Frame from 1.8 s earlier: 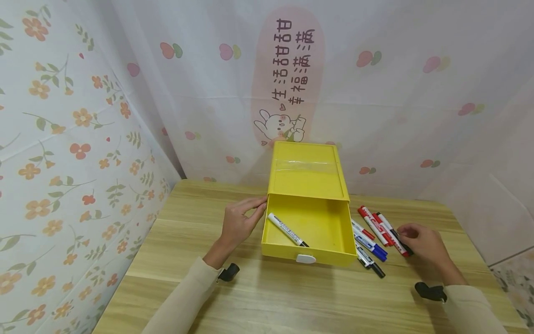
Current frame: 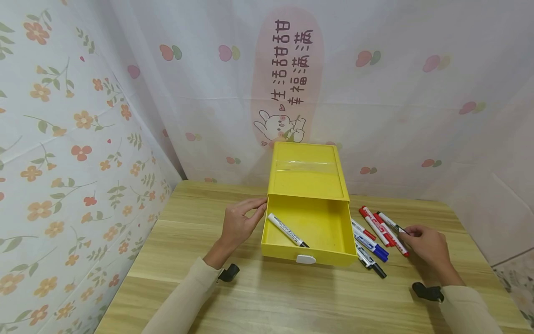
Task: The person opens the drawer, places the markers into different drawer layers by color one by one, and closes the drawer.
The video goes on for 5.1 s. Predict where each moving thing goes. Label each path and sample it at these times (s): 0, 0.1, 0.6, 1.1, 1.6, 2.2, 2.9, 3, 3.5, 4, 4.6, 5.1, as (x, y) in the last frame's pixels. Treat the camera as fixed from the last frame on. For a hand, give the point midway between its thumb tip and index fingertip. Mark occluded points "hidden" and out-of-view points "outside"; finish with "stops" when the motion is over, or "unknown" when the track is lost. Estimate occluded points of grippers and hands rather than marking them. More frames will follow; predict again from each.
white marker with long black cap: (394, 227) (394, 226) (391, 222) (387, 218) (383, 215) (382, 213) (381, 211) (381, 211) (379, 206) (381, 202) (365, 202) (343, 205)
right hand: (407, 235) (407, 235) (403, 231) (397, 227) (395, 225) (393, 221) (394, 219) (394, 219) (392, 215) (394, 210) (377, 210) (356, 211)

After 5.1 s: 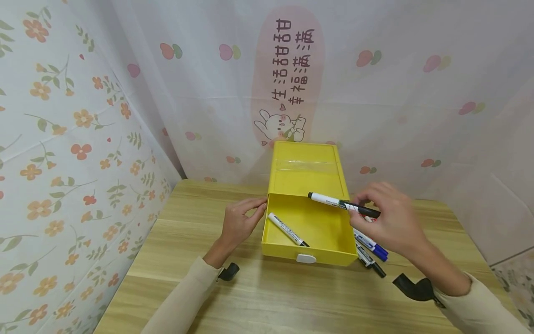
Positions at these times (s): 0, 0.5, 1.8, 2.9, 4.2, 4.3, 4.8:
white marker with long black cap: (344, 205) (325, 208) (303, 219) (296, 229) (299, 233) stops
right hand: (357, 211) (339, 214) (322, 224) (313, 234) (330, 218) (336, 215) (364, 216)

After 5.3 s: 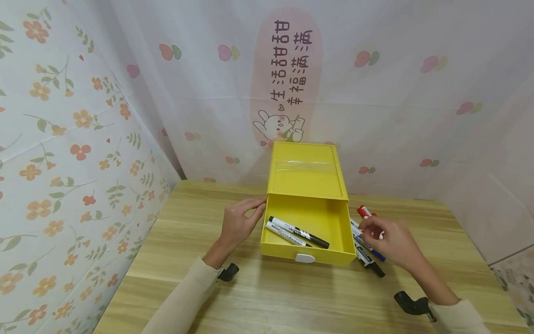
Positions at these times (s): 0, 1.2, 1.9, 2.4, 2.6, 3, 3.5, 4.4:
black-capped marker with dark label: (368, 259) (367, 257) (368, 257) (368, 256) (369, 256) (372, 251) (373, 246) (376, 234)
right hand: (366, 235) (376, 265) (376, 270) (379, 268) (381, 266) (384, 260) (386, 255) (390, 242)

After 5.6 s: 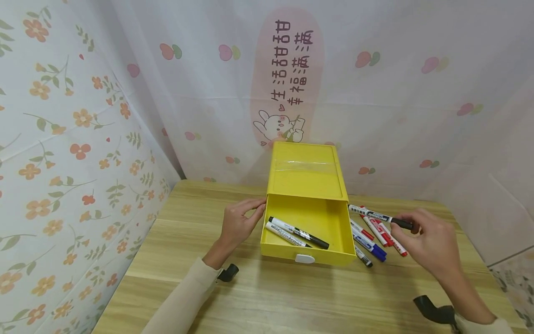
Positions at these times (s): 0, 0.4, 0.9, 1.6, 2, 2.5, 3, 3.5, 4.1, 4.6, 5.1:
black-capped marker with dark label: (380, 216) (384, 212) (385, 202) (374, 197) (355, 202) (335, 206) (321, 210) (312, 212) (310, 213) (305, 219) (303, 223)
right hand: (399, 226) (402, 220) (407, 211) (394, 204) (375, 208) (354, 212) (338, 212) (327, 214) (324, 214) (332, 223) (330, 229)

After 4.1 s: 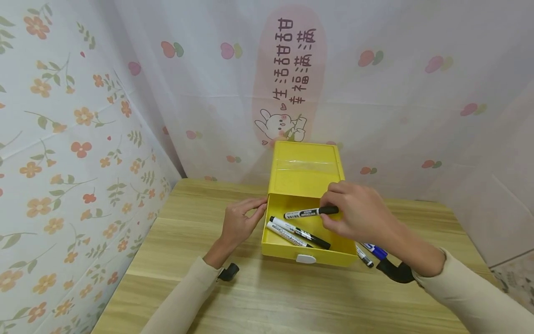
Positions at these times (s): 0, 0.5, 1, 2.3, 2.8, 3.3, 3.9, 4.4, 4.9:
black-capped marker with dark label: (311, 212) (307, 218) (304, 222) stops
right hand: (326, 214) (334, 224) (332, 229) (328, 230) (325, 219) (351, 210) (361, 224) (360, 241) (363, 252)

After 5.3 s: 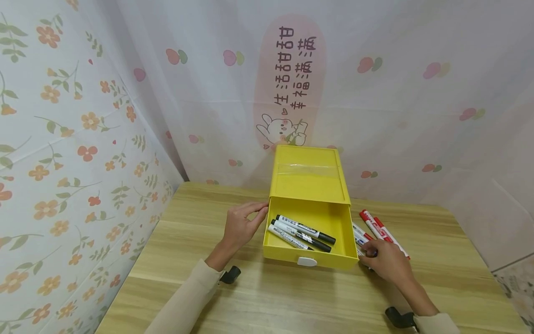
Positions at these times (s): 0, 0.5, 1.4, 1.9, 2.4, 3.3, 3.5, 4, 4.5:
white marker with black ends: (360, 253) (360, 254) (361, 254) (363, 247) (366, 243) (369, 236) (370, 234) (373, 226) (376, 219)
right hand: (365, 257) (365, 260) (365, 260) (369, 253) (374, 249) (375, 239) (375, 237) (381, 232) (384, 224)

